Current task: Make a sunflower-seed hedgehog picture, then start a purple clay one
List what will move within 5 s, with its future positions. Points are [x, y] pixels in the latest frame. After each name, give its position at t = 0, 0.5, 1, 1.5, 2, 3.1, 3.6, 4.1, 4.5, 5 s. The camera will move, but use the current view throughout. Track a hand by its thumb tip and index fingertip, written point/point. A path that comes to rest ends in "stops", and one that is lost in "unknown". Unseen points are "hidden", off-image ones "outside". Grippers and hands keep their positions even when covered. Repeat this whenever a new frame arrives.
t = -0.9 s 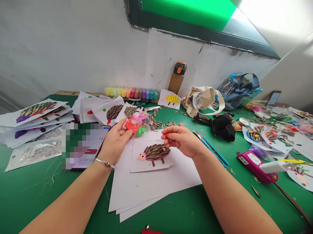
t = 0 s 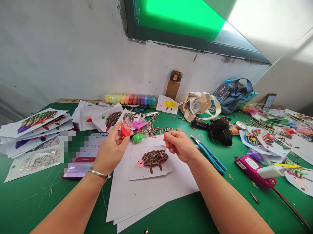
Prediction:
red clay packet: [126, 129] [127, 135] [130, 137] [132, 146] [133, 150] [135, 153] hidden hidden hidden [134, 150]
left hand: [131, 135]/[122, 123] [128, 139]/[128, 130] [134, 139]/[135, 135] [135, 139]/[137, 138] [134, 141]/[138, 140] [136, 143]/[139, 143] [136, 144]/[140, 145] [136, 144]/[139, 147] [136, 144]/[139, 148] [133, 142]/[137, 142]
right hand: [164, 133]/[166, 141] [162, 132]/[166, 142] [161, 134]/[165, 144] [161, 135]/[165, 144] [163, 143]/[167, 151] [165, 157]/[162, 158] [161, 159]/[157, 165] [163, 160]/[158, 166] [167, 160]/[159, 164] [168, 158]/[158, 160]

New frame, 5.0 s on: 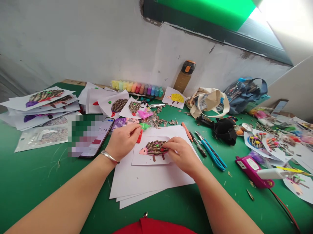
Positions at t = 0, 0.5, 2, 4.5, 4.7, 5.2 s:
red clay packet: [139, 136] [136, 133] hidden [130, 133] stops
seed hedgehog picture with pink face: [153, 150] [153, 150] [161, 142] [54, 97] stops
small white paper sheet: hidden hidden [156, 149] [156, 149] [156, 149] [159, 156]
left hand: [139, 129]/[143, 130] [136, 129]/[140, 130] [148, 131]/[140, 142] [117, 130]/[119, 124] [144, 155]/[148, 144] [154, 165]/[153, 163]
right hand: [172, 148]/[162, 149] [178, 142]/[170, 137] [179, 133]/[178, 133] [174, 135]/[170, 138] [171, 139]/[168, 141] [164, 167]/[156, 152]

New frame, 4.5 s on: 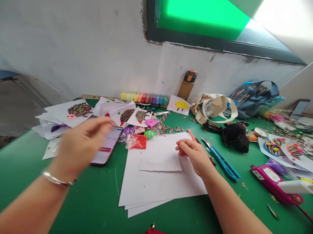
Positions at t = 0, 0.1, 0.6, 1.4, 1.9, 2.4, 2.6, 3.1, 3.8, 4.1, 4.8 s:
red clay packet: [136, 142] [136, 142] [136, 142] [148, 136] stops
small white paper sheet: [161, 156] [161, 156] [166, 164] [162, 160] [161, 162] [163, 162] [163, 163] [163, 163] [161, 164] stops
large white paper sheets: [160, 178] [160, 178] [160, 178] [160, 178] [162, 180] [162, 179] [161, 181] [161, 181] [162, 183] stops
left hand: [126, 139]/[127, 133] [151, 162]/[155, 152] [161, 173]/[160, 171] [144, 139]/[151, 139] [157, 171]/[160, 161] [154, 169]/[159, 160] [154, 170]/[159, 159] [154, 172]/[159, 161] [156, 183]/[159, 161] [154, 182]/[157, 155] [154, 173]/[154, 152]
right hand: [179, 142]/[176, 146] [177, 146]/[174, 148] [171, 174]/[162, 159] [170, 171]/[165, 164] [167, 173]/[163, 166] [172, 160]/[167, 155] [176, 153]/[172, 147] [175, 153]/[170, 149] [168, 163]/[166, 158] [173, 157]/[170, 149] [177, 160]/[174, 154]

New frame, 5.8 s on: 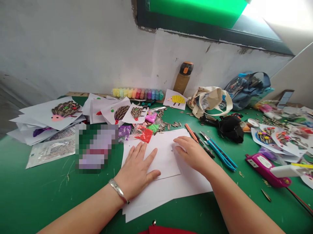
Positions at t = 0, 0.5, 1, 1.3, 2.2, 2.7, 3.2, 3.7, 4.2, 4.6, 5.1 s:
red clay packet: [144, 135] [139, 129] [140, 134] stops
purple clay packet: [125, 131] [125, 131] [125, 131] [125, 131] [125, 131] [125, 131] [125, 131] [125, 131] [121, 133] [118, 131] [159, 140]
pink clay packet: [151, 117] [151, 117] [151, 117] [151, 117] [151, 117] [152, 114] [156, 117] [158, 115] stops
right hand: [178, 146]/[172, 143] [151, 136]/[140, 137] [170, 157]/[161, 151] [172, 160]/[163, 154] [152, 123]/[150, 127] [151, 124]/[149, 124] [155, 120]/[150, 121] [153, 128]/[148, 127] [123, 142]/[127, 143] [124, 130]/[127, 136] [168, 139]/[168, 144]

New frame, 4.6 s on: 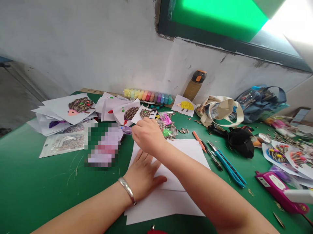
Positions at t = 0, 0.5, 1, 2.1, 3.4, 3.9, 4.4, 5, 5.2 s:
small white paper sheet: [168, 173] [168, 173] [167, 171] [179, 171] stops
large white paper sheets: [169, 192] [169, 192] [168, 189] [177, 187] stops
purple clay packet: [128, 131] [169, 145] [174, 144] [169, 141] [172, 141] stops
black pen: [212, 156] [212, 156] [212, 156] [212, 156] [190, 152] [192, 144] [193, 151] [197, 153] [192, 157]
left hand: [164, 177]/[166, 155] [164, 174]/[164, 153] [155, 159]/[155, 151] [160, 161]/[164, 150] [167, 175]/[168, 163] [161, 172]/[162, 162] [162, 177]/[163, 160] [161, 171]/[163, 158] [162, 173]/[163, 157]
right hand: [135, 131]/[137, 137] [178, 145]/[177, 150] [181, 145]/[181, 148] [179, 143]/[175, 146] [179, 147]/[179, 147] [187, 139]/[179, 146] [186, 147]/[179, 152] [185, 150]/[183, 155] [179, 155]/[179, 158]

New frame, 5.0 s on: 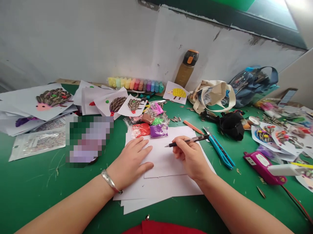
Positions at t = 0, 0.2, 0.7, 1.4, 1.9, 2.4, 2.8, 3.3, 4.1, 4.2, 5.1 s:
black pen: [187, 141] [182, 146] [185, 147] [179, 149] [177, 149] [176, 147] [178, 145] [183, 142] [193, 137] [193, 138] [183, 153]
right hand: [174, 139]/[173, 144] [168, 144]/[168, 148] [170, 149]/[170, 151] [165, 150]/[164, 152] [164, 151]/[162, 152] [164, 149]/[162, 150] [166, 146]/[164, 149] [171, 143]/[170, 147] [184, 142]/[183, 146] [185, 143]/[184, 147] [170, 158]/[165, 156]

